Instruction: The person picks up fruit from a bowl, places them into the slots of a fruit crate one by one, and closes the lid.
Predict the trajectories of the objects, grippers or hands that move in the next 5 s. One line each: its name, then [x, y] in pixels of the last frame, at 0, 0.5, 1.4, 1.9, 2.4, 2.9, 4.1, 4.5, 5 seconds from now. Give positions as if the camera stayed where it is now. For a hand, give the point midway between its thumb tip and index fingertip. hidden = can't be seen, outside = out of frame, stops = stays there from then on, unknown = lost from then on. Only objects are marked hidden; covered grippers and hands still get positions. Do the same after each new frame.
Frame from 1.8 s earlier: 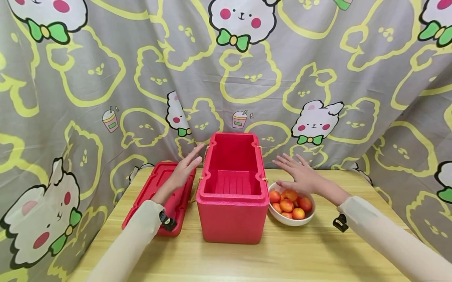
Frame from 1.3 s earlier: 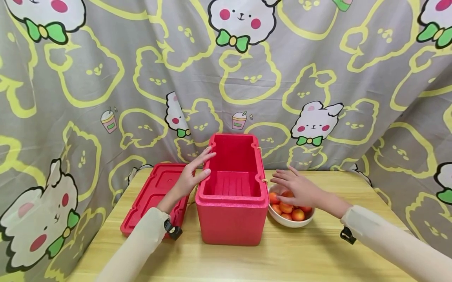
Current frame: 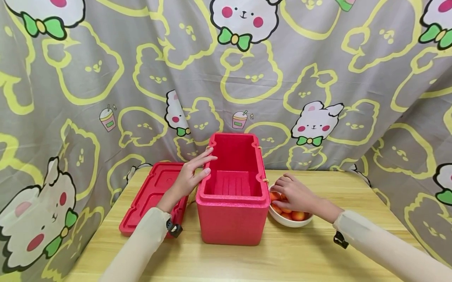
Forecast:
small orange-red fruit: [274, 197] [275, 196] [277, 183] [279, 163] [263, 146] [243, 151] [235, 170] [244, 189] [244, 189]
right hand: [273, 199] [273, 200] [277, 186] [278, 165] [262, 149] [242, 156] [235, 166] [236, 162] [250, 154]

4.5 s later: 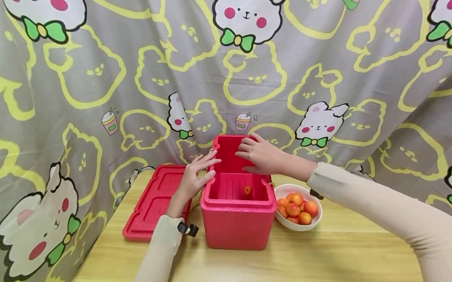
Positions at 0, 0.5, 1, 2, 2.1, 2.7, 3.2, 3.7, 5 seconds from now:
small orange fruit: [297, 200] [297, 200] [297, 200] [297, 200] [297, 200] [297, 196] [295, 184] [291, 165] [261, 151]
right hand: [240, 165] [254, 156] [278, 158] [295, 197] [295, 198] [295, 198] [294, 186] [289, 168] [259, 155]

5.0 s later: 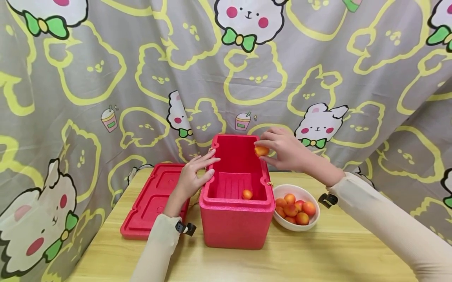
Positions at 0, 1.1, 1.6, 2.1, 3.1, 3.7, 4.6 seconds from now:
small orange fruit: [261, 150] [238, 167] [236, 176] hidden hidden hidden hidden
right hand: [258, 154] [236, 173] [235, 174] [235, 171] [271, 158] [284, 187] [287, 204]

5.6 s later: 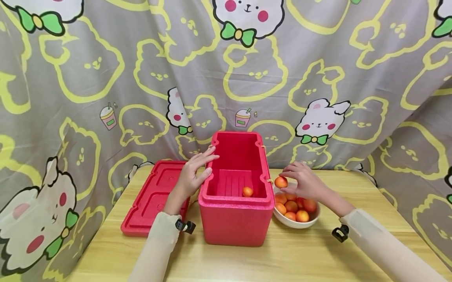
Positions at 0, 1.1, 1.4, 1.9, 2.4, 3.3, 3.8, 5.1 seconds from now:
small orange-red fruit: [281, 182] [272, 151] [263, 151] [245, 159] [241, 166] hidden hidden hidden
right hand: [282, 184] [274, 153] [263, 153] [246, 161] [241, 168] [256, 161] [278, 168] [279, 208]

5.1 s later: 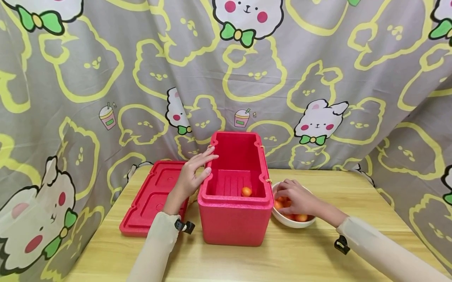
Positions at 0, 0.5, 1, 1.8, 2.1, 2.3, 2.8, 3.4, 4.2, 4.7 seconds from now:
small orange fruit: [278, 204] [277, 203] [278, 197] [282, 165] [279, 153] [274, 150] [254, 155] [241, 165] [236, 176] [236, 176]
right hand: [278, 208] [275, 206] [275, 201] [284, 168] [281, 156] [275, 152] [254, 158] [242, 168] [240, 164] [255, 159]

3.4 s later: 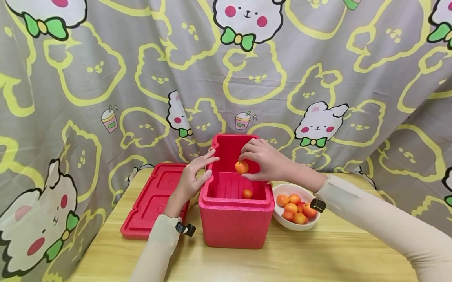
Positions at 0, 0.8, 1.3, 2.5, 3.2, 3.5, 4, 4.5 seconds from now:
small orange fruit: [242, 167] [236, 178] stops
right hand: [242, 170] [241, 166] [255, 161] [287, 188] [284, 199] stops

